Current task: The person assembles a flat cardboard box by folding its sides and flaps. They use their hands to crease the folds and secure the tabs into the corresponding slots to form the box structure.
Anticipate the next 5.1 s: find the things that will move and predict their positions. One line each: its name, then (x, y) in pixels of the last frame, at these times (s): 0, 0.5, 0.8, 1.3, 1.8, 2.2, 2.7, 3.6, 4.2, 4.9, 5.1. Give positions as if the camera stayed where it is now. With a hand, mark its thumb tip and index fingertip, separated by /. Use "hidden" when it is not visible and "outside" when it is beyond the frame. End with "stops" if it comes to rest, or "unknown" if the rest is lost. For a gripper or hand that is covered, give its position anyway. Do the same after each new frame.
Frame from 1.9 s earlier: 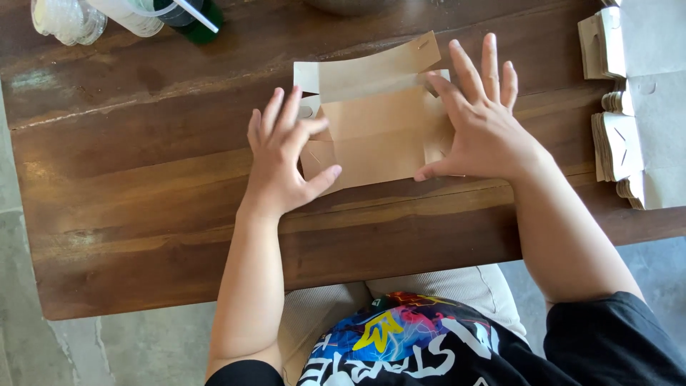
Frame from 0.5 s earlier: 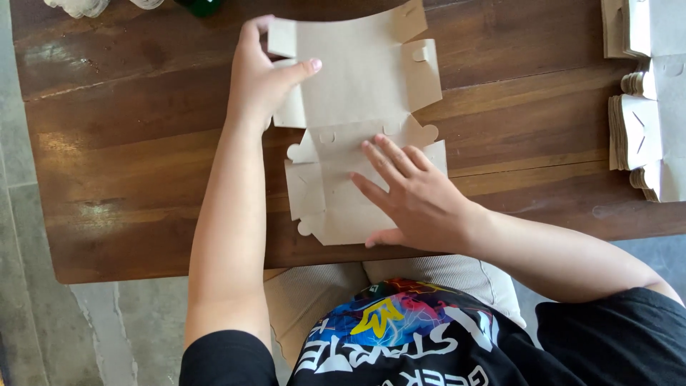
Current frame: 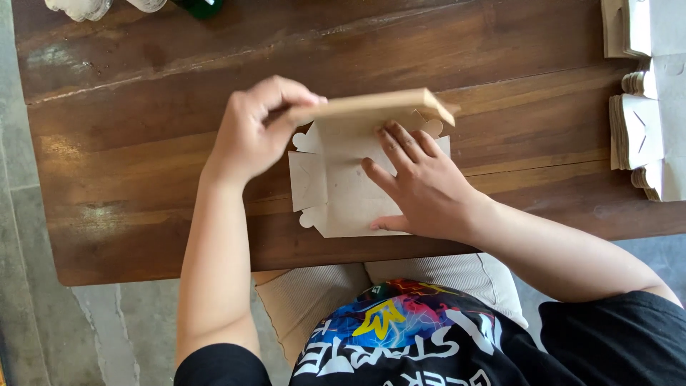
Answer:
brown die-cut cardboard box blank: (367, 145) (371, 164) stops
left hand: (307, 107)/(316, 102) (327, 176)/(340, 169) (282, 199)/(339, 170) (342, 147)/(347, 119) (346, 148)/(349, 119) (324, 145)/(342, 114) (314, 145)/(348, 113) (315, 145)/(325, 122) (312, 149)/(346, 106) (302, 148)/(331, 118) (305, 146)/(332, 109)
right hand: (366, 230)/(367, 160) (406, 334)/(356, 301) (375, 155)/(377, 132) (380, 120)/(391, 121) (382, 121)/(384, 118) (372, 122)/(367, 111) (381, 122)/(401, 116) (389, 118)/(405, 99) (372, 137)/(376, 110) (385, 127)/(392, 108) (386, 131)/(395, 101)

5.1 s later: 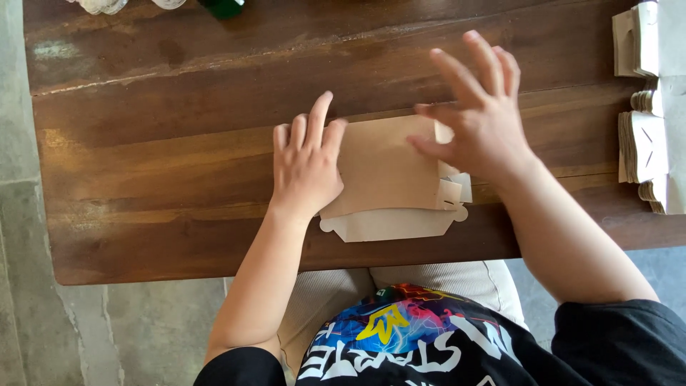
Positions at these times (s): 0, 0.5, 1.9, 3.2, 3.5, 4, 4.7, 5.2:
brown die-cut cardboard box blank: (388, 174) (388, 174) (387, 174) (386, 174) (382, 174) (390, 197) (389, 187) (388, 187)
left hand: (320, 152)/(350, 116) (321, 153)/(357, 115) (322, 156)/(364, 116) (326, 149)/(338, 137) (364, 219)/(359, 136) (343, 131)/(355, 115) (323, 108)/(346, 110) (350, 124)/(349, 120)
right hand: (402, 140)/(413, 111) (396, 143)/(408, 110) (390, 143)/(398, 114) (407, 149)/(431, 120) (401, 221)/(368, 143) (442, 120)/(418, 112) (418, 100)/(402, 101) (416, 130)/(413, 118)

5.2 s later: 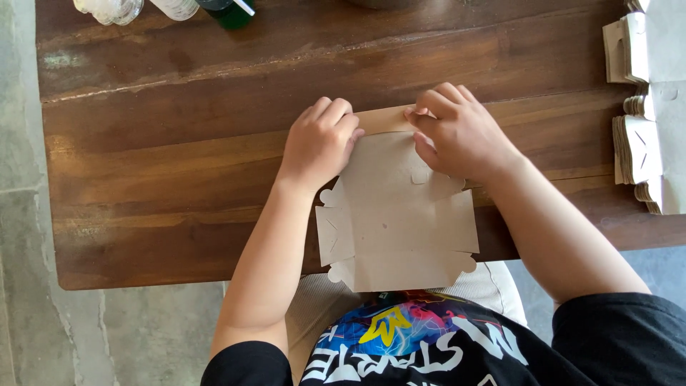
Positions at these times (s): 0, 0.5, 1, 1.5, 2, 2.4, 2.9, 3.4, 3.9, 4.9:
left hand: (356, 130)/(355, 126) (358, 125)/(364, 119) (336, 127)/(369, 107) (340, 127)/(357, 108) (344, 128)/(340, 119) (337, 125)/(357, 115) (356, 121)/(352, 114) (326, 121)/(308, 107) (353, 116)/(335, 106) (332, 121)/(321, 104)
right hand: (420, 135)/(417, 124) (393, 129)/(386, 118) (394, 123)/(380, 109) (403, 111)/(405, 101) (424, 100)/(435, 111) (384, 120)/(385, 106) (380, 109)/(402, 71) (429, 92)/(448, 36) (392, 102)/(407, 46) (379, 102)/(379, 55)

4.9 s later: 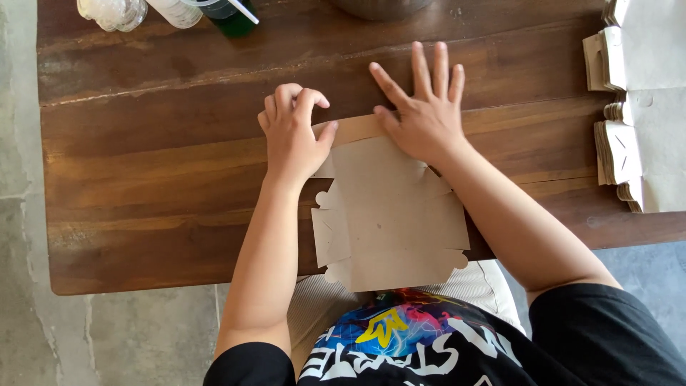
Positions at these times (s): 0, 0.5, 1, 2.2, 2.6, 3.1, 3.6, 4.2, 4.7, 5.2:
brown die-cut cardboard box blank: (386, 193) (388, 194) (385, 194) (386, 192) (385, 193) (386, 194) (387, 194) (386, 190) (385, 132) (384, 123)
left hand: (330, 125)/(320, 109) (363, 113)/(332, 89) (359, 121)/(329, 87) (335, 127)/(308, 93) (355, 118)/(326, 80) (364, 119)/(332, 68) (362, 123)/(327, 74) (341, 115)/(340, 113) (330, 100)/(307, 62) (321, 99)/(292, 62)
right hand: (376, 108)/(376, 63) (367, 115)/(371, 63) (374, 112)/(369, 70) (404, 104)/(409, 54) (378, 109)/(379, 63) (378, 104)/(376, 61) (364, 115)/(364, 67) (422, 111)/(422, 99) (474, 61)/(490, 66) (444, 177)/(466, 139)

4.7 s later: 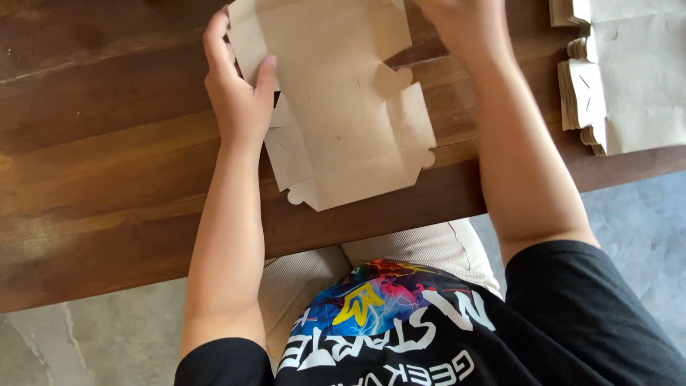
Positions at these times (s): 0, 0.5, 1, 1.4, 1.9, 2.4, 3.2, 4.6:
brown die-cut cardboard box blank: (334, 94) (332, 84) (336, 84) stops
left hand: (268, 62)/(229, 16) (256, 62)/(210, 17) (322, 84)/(265, 22) (382, 154)/(379, 117) (376, 150)/(374, 117) (372, 154)/(371, 116) stops
right hand: (425, 1)/(442, 5) (405, 139)/(424, 94) (392, 149)/(386, 126) (396, 159)/(396, 148) (396, 136)/(395, 134) (395, 116)/(398, 125) (397, 147)/(401, 151) (403, 152)/(408, 159)

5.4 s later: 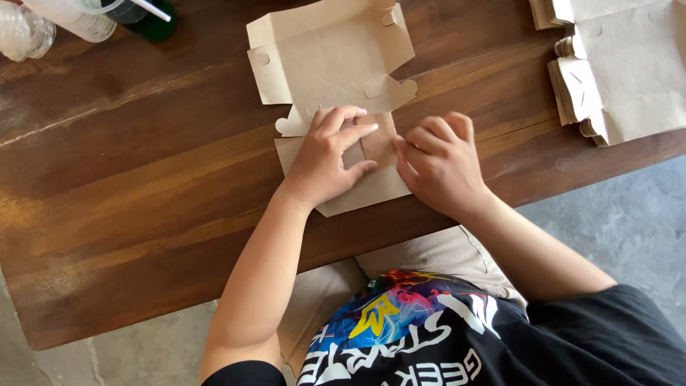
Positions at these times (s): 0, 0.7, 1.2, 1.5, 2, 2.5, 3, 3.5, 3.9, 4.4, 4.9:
left hand: (377, 166)/(374, 130) (376, 168)/(375, 130) (378, 168)/(374, 130) (377, 167)/(374, 131) (378, 168)/(375, 131) (376, 164)/(380, 136) (397, 179)/(382, 139) (397, 183)/(382, 138) (393, 185)/(382, 138) (395, 181)/(381, 140) (392, 178)/(380, 141)
right hand: (397, 141)/(403, 150) (397, 127)/(398, 131) (396, 138)/(404, 145) (402, 144)/(406, 147) (405, 149)/(409, 135) (404, 188)/(401, 182) (409, 178)/(413, 176) (401, 162)/(416, 171) (399, 149)/(414, 159) (413, 187)/(426, 196) (395, 146)/(412, 159)

